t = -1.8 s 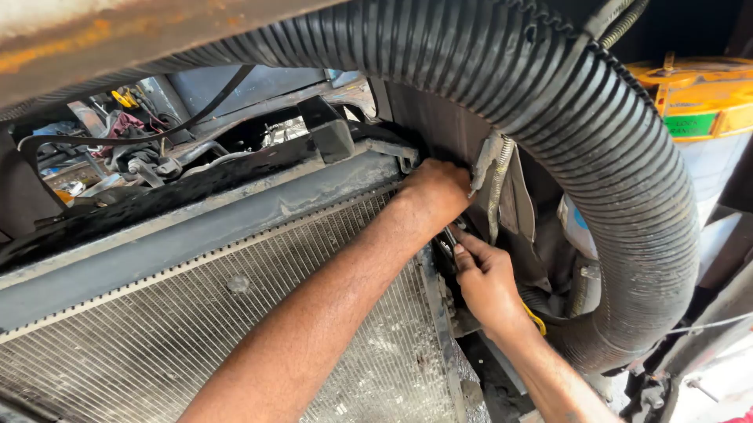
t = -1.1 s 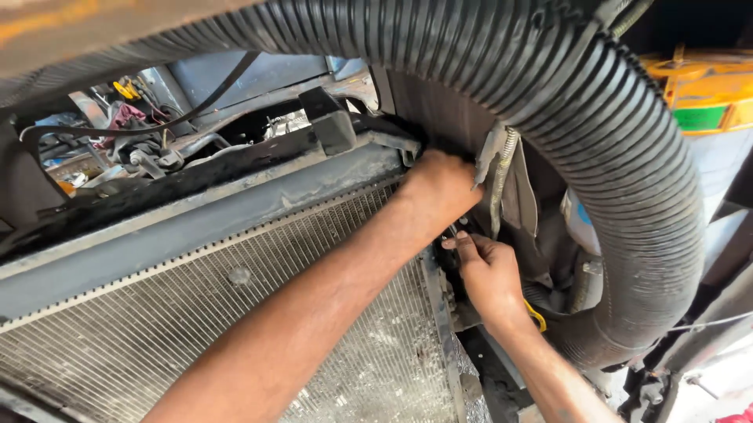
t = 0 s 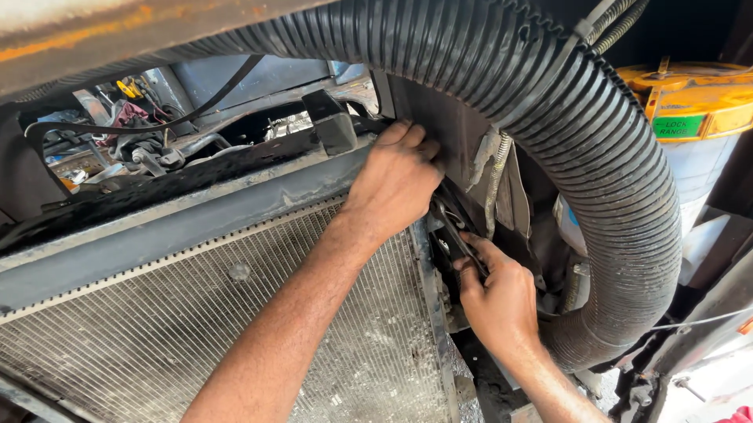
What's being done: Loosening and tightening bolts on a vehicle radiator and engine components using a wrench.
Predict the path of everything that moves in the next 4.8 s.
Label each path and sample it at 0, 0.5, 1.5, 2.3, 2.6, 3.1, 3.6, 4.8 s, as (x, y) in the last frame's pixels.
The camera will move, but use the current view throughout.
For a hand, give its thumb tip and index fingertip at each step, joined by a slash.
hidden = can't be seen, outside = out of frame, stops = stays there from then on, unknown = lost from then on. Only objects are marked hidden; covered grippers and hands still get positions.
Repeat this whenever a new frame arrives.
silver open-end wrench: (458, 239) (457, 236) (457, 234) (463, 233) (464, 234) (457, 231) (451, 273) outside
left hand: (425, 176)/(428, 171) (432, 192)/(429, 181) (434, 186)/(440, 174) (446, 228)/(462, 223) (459, 226)/(472, 227) (463, 224)/(469, 222) (459, 271)/(458, 260) outside
right hand: (466, 261)/(466, 234) (457, 257)/(461, 231) (462, 251)/(461, 223) (465, 244)/(465, 219) (470, 265)/(480, 234) outside outside outside

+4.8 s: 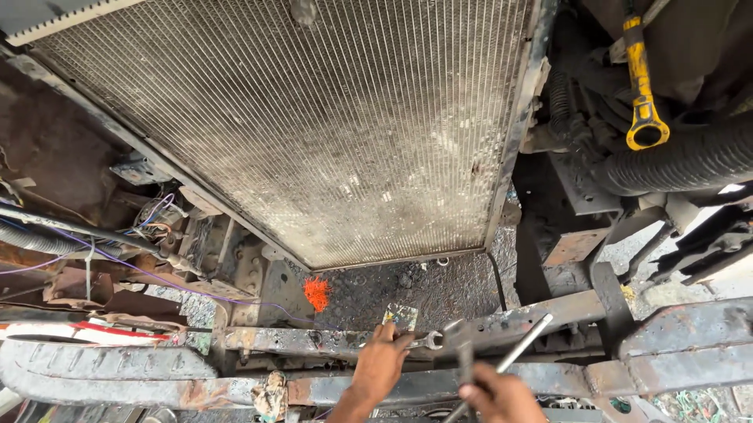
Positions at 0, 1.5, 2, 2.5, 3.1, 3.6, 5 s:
long silver offset ring spanner: (466, 374) (619, 100) (643, 79) (667, 34) (662, 19) (663, 19) (667, 34)
left hand: (405, 351)/(410, 338) (655, 34)/(639, 34) outside/(651, 4) outside outside outside (628, 9)/(675, 20)
right hand: (460, 394)/(463, 386) (590, 186)/(630, 118) (631, 165)/(674, 71) (691, 126)/(697, 25) (703, 141)/(716, 19) (713, 134)/(717, 9) (723, 129)/(718, 50)

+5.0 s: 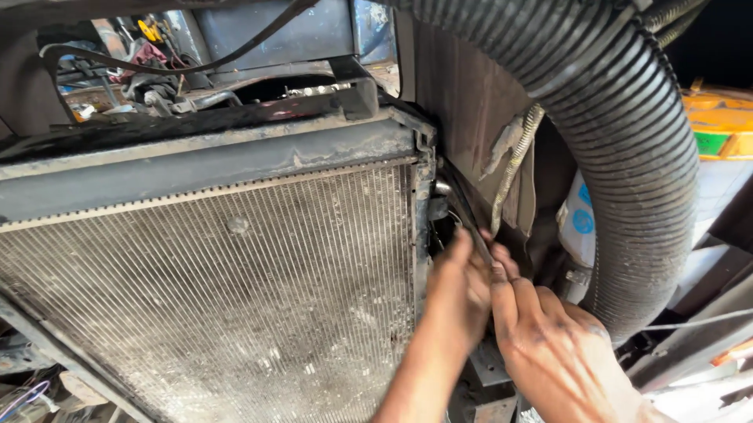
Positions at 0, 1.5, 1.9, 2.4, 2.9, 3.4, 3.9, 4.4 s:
long silver offset ring spanner: (481, 247) (486, 239) (491, 237) (491, 238) (490, 236) stops
left hand: (462, 226)/(486, 237) (462, 210)/(473, 211) (464, 208)/(475, 211) (467, 208)/(479, 212) (465, 207)/(476, 210) (468, 205)/(484, 209) stops
right hand: (520, 308)/(503, 263) (520, 312)/(506, 251) (529, 310)/(511, 251) (535, 312)/(510, 245) (527, 308)/(511, 260) (529, 298)/(514, 241) (529, 303)/(509, 245) (531, 300)/(515, 246)

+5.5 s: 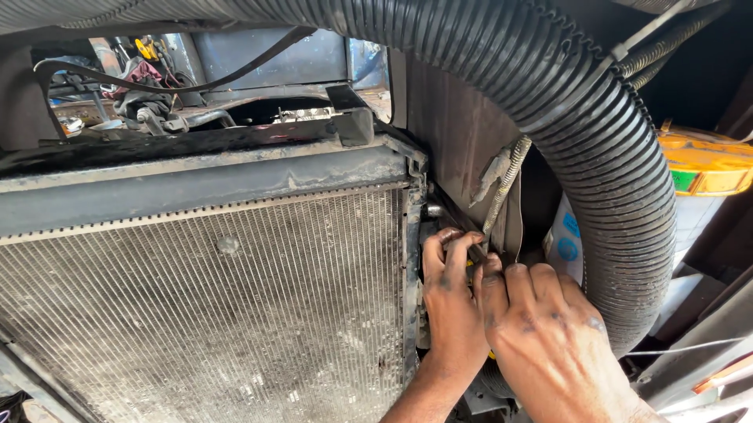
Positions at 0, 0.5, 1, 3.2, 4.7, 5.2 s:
long silver offset ring spanner: (476, 253) (475, 251) (475, 243) (461, 325) (479, 283) (483, 284)
left hand: (489, 257)/(479, 237) (487, 261)/(477, 239) (476, 253)/(474, 231) (465, 308)/(464, 303) (457, 246)/(458, 250) (458, 246)/(463, 251)
right hand: (515, 319)/(502, 260) (515, 318)/(501, 257) (509, 304)/(503, 258) (473, 411)/(471, 376) (507, 345)/(504, 309) (531, 359)/(518, 333)

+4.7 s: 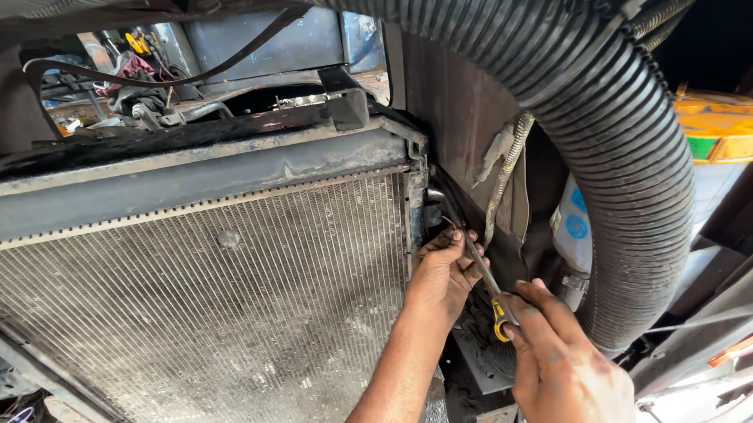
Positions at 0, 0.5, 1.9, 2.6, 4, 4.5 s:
long silver offset ring spanner: (484, 270) (487, 271) (501, 275) (502, 265) (497, 243) (492, 222)
left hand: (460, 233)/(461, 236) (461, 232)/(466, 237) (463, 228)/(473, 236) (462, 227)/(467, 232) (459, 220)/(463, 218) (456, 205)/(460, 209)
right hand: (514, 334)/(511, 297) (540, 347)/(526, 322) (567, 362)/(580, 305) (554, 328)/(576, 288) (549, 291)/(568, 257) (553, 269)/(566, 235)

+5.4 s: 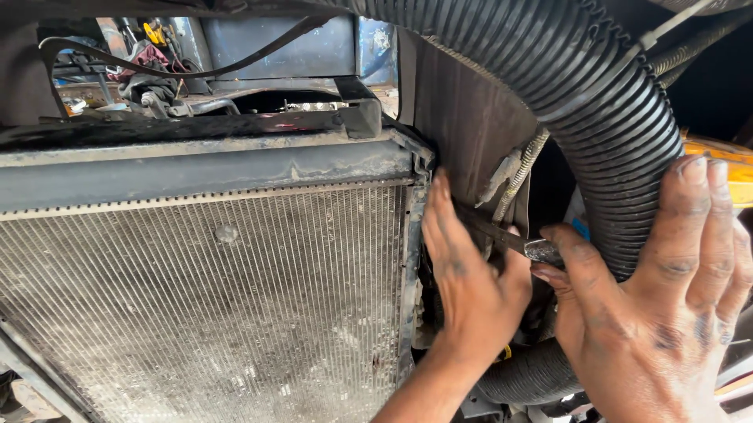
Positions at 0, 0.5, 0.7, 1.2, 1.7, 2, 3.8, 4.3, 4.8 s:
silver open-end wrench: hidden hidden hidden hidden hidden hidden outside outside (459, 310)
long silver offset ring spanner: (494, 231) (544, 248) (546, 239) (466, 87) (404, 291) outside hidden hidden hidden
left hand: (514, 236)/(443, 179) (557, 188)/(519, 131) (565, 177)/(517, 131) (485, 101)/(482, 88) (378, 218)/(405, 225) (362, 358)/(402, 357) outside outside (460, 316)/(468, 307)
right hand: (563, 270)/(570, 237) (557, 268)/(570, 240) (560, 278)/(569, 236) (561, 273)/(566, 237) (556, 356)/(551, 334) outside/(466, 407) unknown

